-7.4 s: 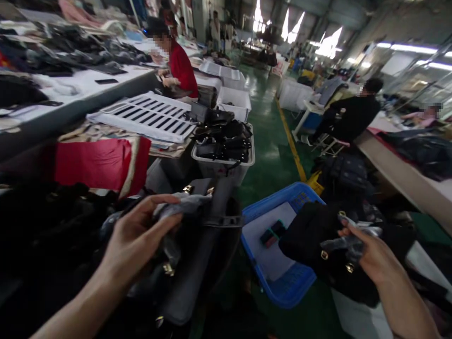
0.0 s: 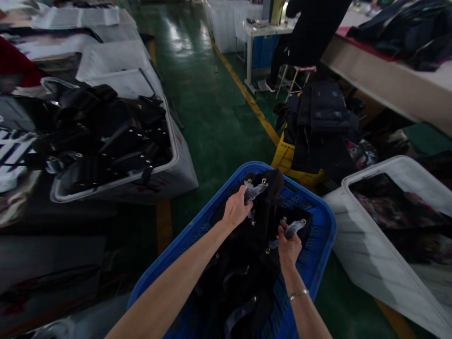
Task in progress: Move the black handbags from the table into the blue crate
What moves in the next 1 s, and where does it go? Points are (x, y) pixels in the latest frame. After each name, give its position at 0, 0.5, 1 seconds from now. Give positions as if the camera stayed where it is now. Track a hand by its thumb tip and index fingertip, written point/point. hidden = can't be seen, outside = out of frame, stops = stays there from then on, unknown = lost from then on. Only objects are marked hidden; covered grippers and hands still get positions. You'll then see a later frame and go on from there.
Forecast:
bunch of black handbags: (256, 205) (243, 221) (244, 222)
black handbag with wrapped handle: (290, 234) (283, 238) (277, 226)
left hand: (250, 201)/(248, 194) (225, 216)/(227, 214) (230, 219)/(230, 215)
right hand: (280, 229)/(282, 228) (289, 240)/(292, 240) (272, 224)/(279, 210)

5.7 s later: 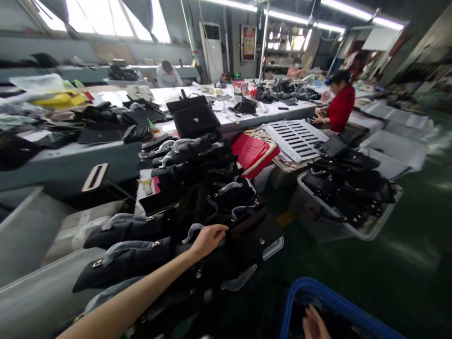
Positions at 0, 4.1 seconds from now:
left hand: (243, 240)/(242, 241) (181, 225)/(177, 225)

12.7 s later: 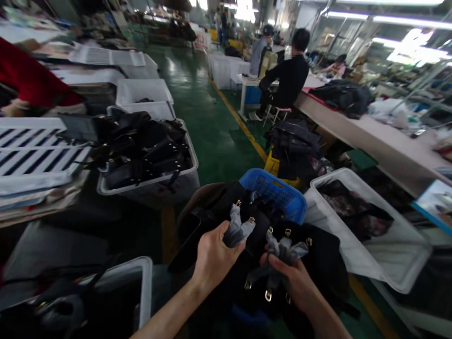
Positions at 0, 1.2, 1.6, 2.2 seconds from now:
bunch of black handbags: (215, 231) (270, 165) stops
bunch of black handbags: (293, 268) hidden (276, 183) (277, 190)
left hand: (244, 236)/(235, 240) (295, 217)/(294, 212) (280, 234)/(284, 233) (267, 266)/(268, 263)

